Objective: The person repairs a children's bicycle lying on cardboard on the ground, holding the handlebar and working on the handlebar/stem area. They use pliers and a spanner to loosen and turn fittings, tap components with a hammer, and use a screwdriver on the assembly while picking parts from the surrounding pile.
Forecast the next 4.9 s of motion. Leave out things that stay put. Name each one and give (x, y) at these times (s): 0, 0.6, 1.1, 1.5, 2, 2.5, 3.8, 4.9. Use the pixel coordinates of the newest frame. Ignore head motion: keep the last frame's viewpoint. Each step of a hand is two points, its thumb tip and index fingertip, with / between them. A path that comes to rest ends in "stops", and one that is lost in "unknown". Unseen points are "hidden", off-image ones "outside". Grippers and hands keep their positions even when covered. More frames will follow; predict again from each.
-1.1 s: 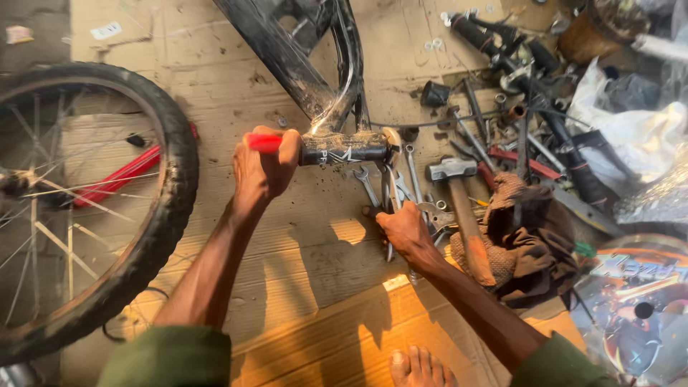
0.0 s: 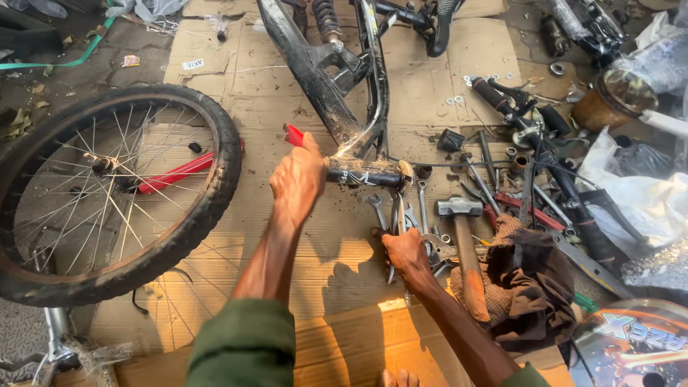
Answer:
red bicycle fork stub: (299, 142) (306, 164) (307, 185) (308, 178) (296, 129) (276, 123) stops
black bicycle frame: (344, 113) (342, 105) (335, 115) (347, 118) (343, 108) (339, 90) (331, 92) (331, 92)
silver slip-joint pliers: (400, 215) (401, 212) (411, 217) (408, 218) (402, 216) (406, 240) (384, 246) (384, 246)
left hand: (315, 139)/(305, 158) (286, 167)/(282, 137) (336, 174)/(321, 161) (328, 160)/(320, 168) (323, 135)/(313, 147) (311, 115)/(301, 137) (79, 155)/(126, 150) (125, 315)/(161, 268)
right hand: (386, 238)/(387, 253) (383, 236)/(384, 251) (390, 242)/(407, 253) (391, 243)/(396, 261) (390, 235)/(395, 248) (414, 281)/(423, 282) (397, 362)/(412, 340) (455, 246)/(461, 223)

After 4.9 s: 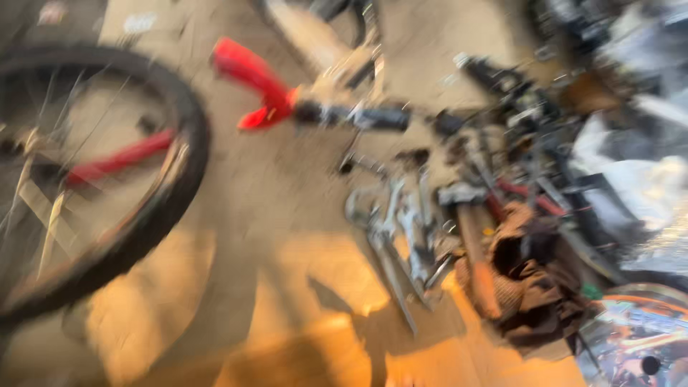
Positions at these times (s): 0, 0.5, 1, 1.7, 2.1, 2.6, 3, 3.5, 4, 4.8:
red bicycle fork stub: (263, 88) (263, 88) (260, 84) (255, 94) (255, 90) (251, 86) (254, 76) (253, 80) (247, 78) (247, 84)
black bicycle frame: (333, 59) (333, 59) (327, 46) (331, 45) (324, 44) (325, 42) (324, 48) (321, 47) (321, 47) (325, 41)
wooden-handled hammer: (471, 232) (471, 232) (471, 232) (480, 231) (475, 234) (470, 229) (456, 218) (448, 189) (415, 200) (543, 141)
right hand: (459, 238)/(463, 212) (532, 236)/(532, 196) (440, 278)/(438, 246) (440, 264)/(437, 235) (400, 285)/(405, 247) (462, 246)/(481, 220) (451, 226)/(441, 226) (445, 191)/(434, 196) (406, 204)/(405, 206) (490, 170)/(516, 161)

